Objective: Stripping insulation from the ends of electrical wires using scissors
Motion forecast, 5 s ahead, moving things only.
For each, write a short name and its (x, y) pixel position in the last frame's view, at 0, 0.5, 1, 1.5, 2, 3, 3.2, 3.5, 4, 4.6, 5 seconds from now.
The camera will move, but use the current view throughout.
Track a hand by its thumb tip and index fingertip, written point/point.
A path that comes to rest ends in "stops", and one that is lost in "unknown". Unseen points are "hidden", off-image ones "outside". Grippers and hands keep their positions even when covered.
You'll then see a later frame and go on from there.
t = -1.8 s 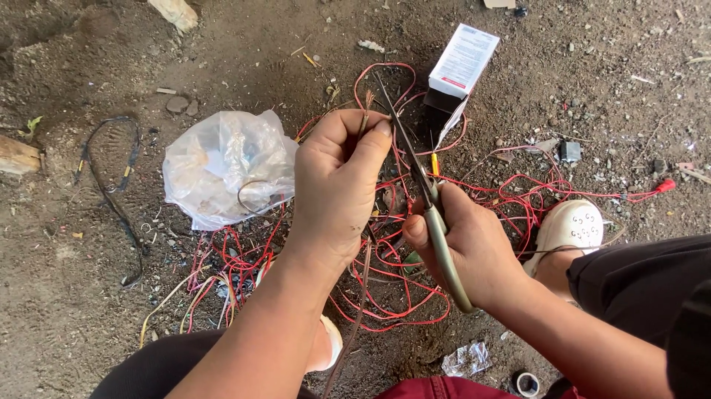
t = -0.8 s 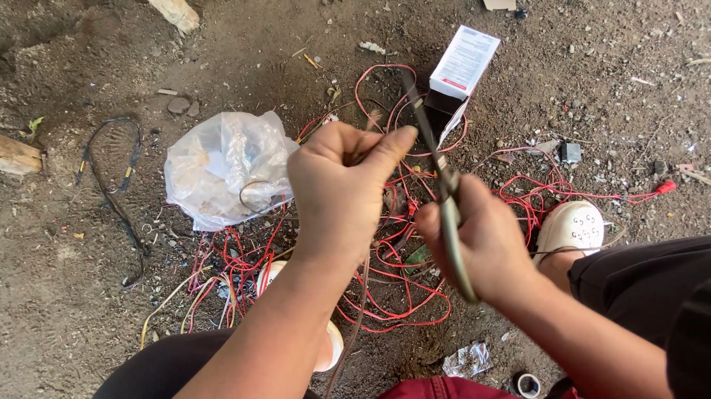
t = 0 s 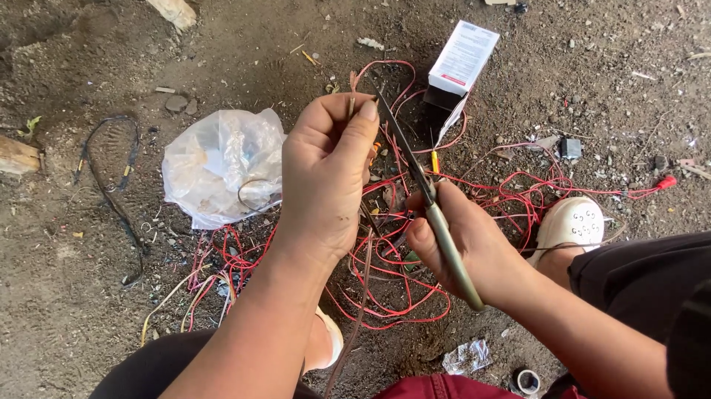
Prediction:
scissors with grey-green handles: (427, 191) (427, 186) (428, 191) (425, 194) (504, 118) (446, 180) (427, 194) stops
brown two-core electrical wire: (352, 111) (356, 117) (356, 128) (362, 137) (363, 126) (366, 113) (360, 110) (366, 116) (366, 116) (369, 132) (369, 131)
left hand: (371, 116)/(373, 111) (375, 120)/(378, 118) (391, 125)/(374, 140) (396, 128)/(379, 144) (385, 124)/(378, 138) (383, 123)/(381, 115) (371, 115)/(373, 114) (381, 130)/(382, 121) (386, 131)/(386, 123) (405, 132)/(386, 142) (404, 131)/(381, 140)
right hand: (410, 223)/(409, 212) (406, 218)/(421, 216) (409, 223)/(430, 222) (404, 222)/(433, 224) (482, 134)/(461, 180) (443, 189)/(427, 198) (409, 223)/(408, 221) (405, 222)/(410, 226) (406, 221)/(415, 225) (406, 221)/(416, 239) (416, 222)/(413, 232)

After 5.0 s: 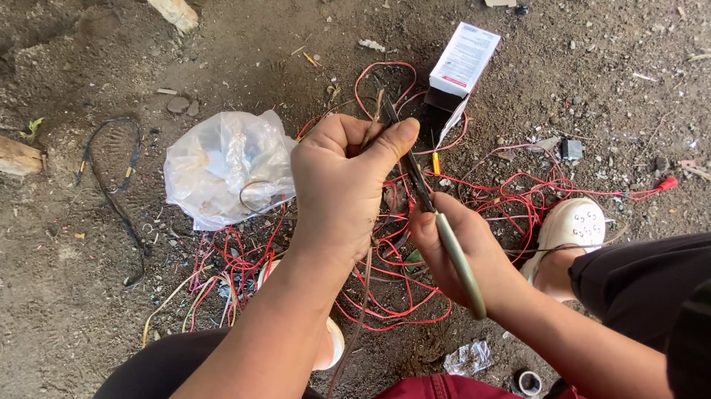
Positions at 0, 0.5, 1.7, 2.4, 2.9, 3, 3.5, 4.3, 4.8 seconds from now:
scissors with grey-green handles: (425, 199) (471, 148) (464, 153) (548, 107) (521, 115) (513, 119) (582, 81) (426, 203) (428, 195)
brown two-core electrical wire: (370, 133) (356, 134) (407, 187) (402, 175) (408, 163) (415, 166) (442, 140) (352, 97) (363, 106)
left hand: (405, 133)/(382, 142) (391, 124)/(371, 144) (424, 199)/(420, 197) (410, 178)/(409, 185) (415, 167)/(429, 164) (426, 174)/(431, 170) (438, 151)/(449, 161) (369, 106)/(366, 97) (379, 114)/(378, 108)
right hand: (417, 224)/(415, 233) (464, 163)/(430, 197) (443, 199)/(450, 175) (496, 169)/(498, 146) (470, 160)/(478, 154) (466, 169)/(467, 154) (490, 142)/(516, 123) (413, 232)/(405, 228) (414, 220)/(415, 229)

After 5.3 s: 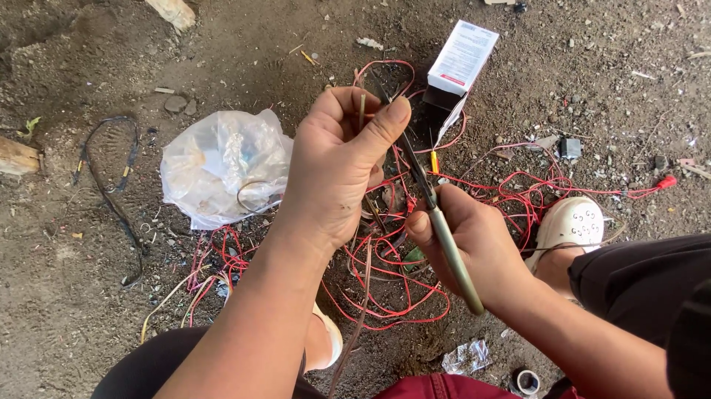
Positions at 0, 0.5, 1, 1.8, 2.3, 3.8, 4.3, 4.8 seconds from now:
scissors with grey-green handles: (427, 192) (428, 188) (429, 187) (430, 193) (432, 187) (432, 184) (440, 192) (462, 177)
brown two-core electrical wire: (361, 120) (359, 116) (371, 112) (358, 90) (336, 114) (353, 119) (354, 127) (389, 114)
left hand: (394, 110)/(377, 115) (393, 116)/(391, 101) (399, 117)/(397, 106) (373, 100)/(377, 103) (391, 120)/(336, 144) (409, 113)/(368, 158) (412, 118)/(364, 171) (397, 130)/(405, 161)
right hand: (411, 218)/(422, 229) (415, 214)/(429, 222) (413, 212)/(432, 219) (419, 218)/(418, 233) (421, 212)/(430, 226) (458, 211)/(438, 251) (431, 220)/(437, 235) (435, 209)/(442, 209)

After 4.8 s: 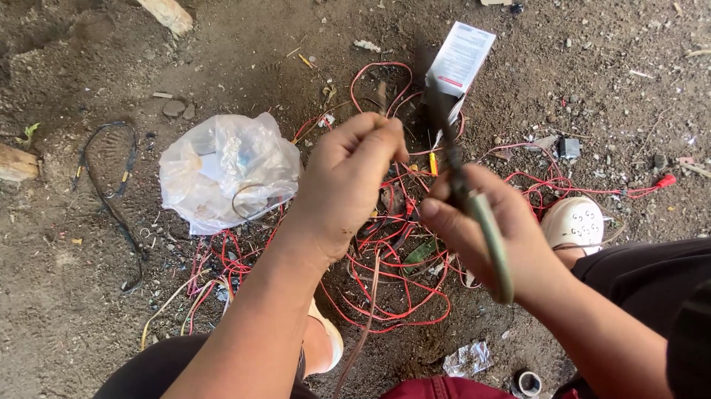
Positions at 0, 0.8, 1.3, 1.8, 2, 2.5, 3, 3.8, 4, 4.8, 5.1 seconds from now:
scissors with grey-green handles: (457, 177) (482, 139) (488, 131) (530, 120) (496, 134) (435, 193) (434, 191) (625, 97) (457, 160) (428, 216) (445, 193)
brown two-core electrical wire: (383, 116) (419, 177) (432, 174) (426, 150) (353, 107) (338, 104) (352, 112) (318, 112) (337, 107) (354, 127) (353, 121)
left hand: (391, 132)/(400, 162) (426, 190)/(420, 213) (442, 186)/(428, 208) (427, 167)/(425, 198) (370, 119)/(382, 149) (358, 113)/(364, 147) (370, 122)/(374, 154) (331, 128)/(326, 158) (350, 125)/(359, 154) (368, 143)/(383, 161) (364, 137)/(379, 160)
right hand: (430, 210)/(438, 209) (452, 190)/(467, 170) (463, 180)/(478, 156) (475, 162)/(488, 150) (489, 151)/(454, 187) (421, 226)/(421, 224) (420, 216)/(426, 226) (665, 88)/(584, 141) (496, 149)/(430, 212) (412, 251)/(425, 251) (429, 225)/(434, 231)

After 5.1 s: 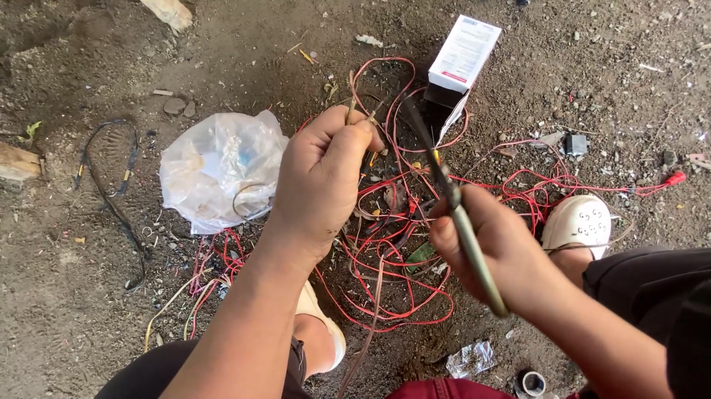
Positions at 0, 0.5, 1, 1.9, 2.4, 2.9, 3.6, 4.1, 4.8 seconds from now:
scissors with grey-green handles: (447, 188) (443, 195) (436, 205) (432, 210) (443, 208) (473, 169) (438, 203) stops
brown two-core electrical wire: (351, 114) (349, 113) (353, 114) (346, 132) (350, 132) (356, 124) (345, 108) (350, 125) (345, 140)
left hand: (363, 130)/(378, 155) (363, 124)/(380, 146) (367, 125)/(379, 147) (390, 134)/(361, 169) (398, 134)/(364, 176) (380, 127)/(376, 167) (356, 117)/(370, 146) (386, 135)/(369, 163) (394, 138)/(357, 179)
right hand: (431, 221)/(436, 227) (429, 227)/(428, 231) (424, 235)/(429, 241) (427, 240)/(435, 262) (432, 243)/(448, 255) (455, 195)/(458, 222) (421, 244)/(434, 231) (425, 242)/(451, 244) (428, 242)/(455, 243)

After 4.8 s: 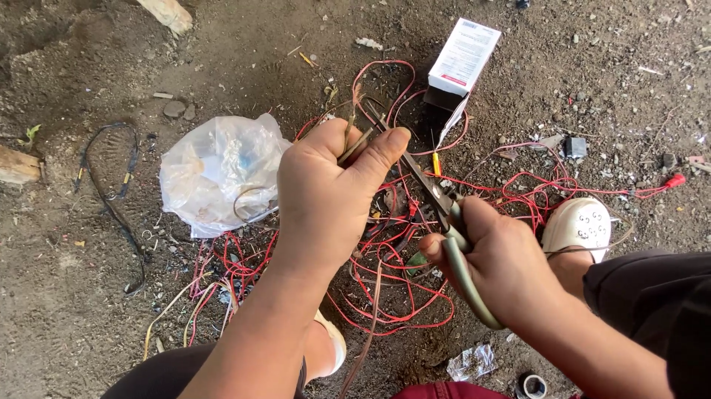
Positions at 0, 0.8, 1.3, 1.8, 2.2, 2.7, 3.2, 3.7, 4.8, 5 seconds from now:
scissors with grey-green handles: (443, 207) (579, 81) (493, 150) (491, 145) (477, 153) (470, 154) (516, 166) (473, 164) (429, 167) (442, 160)
brown two-core electrical wire: (349, 140) (436, 153) (449, 191) (455, 185) (446, 185) (451, 195) (434, 204) (424, 199) (411, 203) (415, 188)
left hand: (398, 138)/(361, 179) (437, 173)/(449, 200) (446, 215)/(447, 239) (444, 209)/(438, 220) (445, 208)/(430, 214) (447, 213)/(433, 227) (428, 218)/(430, 224) (418, 216)/(420, 221) (415, 226)/(424, 228) (420, 210)/(412, 219)
right hand: (430, 243)/(456, 244) (492, 174)/(511, 158) (474, 217)/(479, 187) (480, 205)/(488, 178) (476, 210)/(483, 190) (473, 207)/(482, 184) (466, 218)/(472, 197) (456, 222)/(455, 200) (437, 211)/(459, 195) (435, 206)/(462, 187)

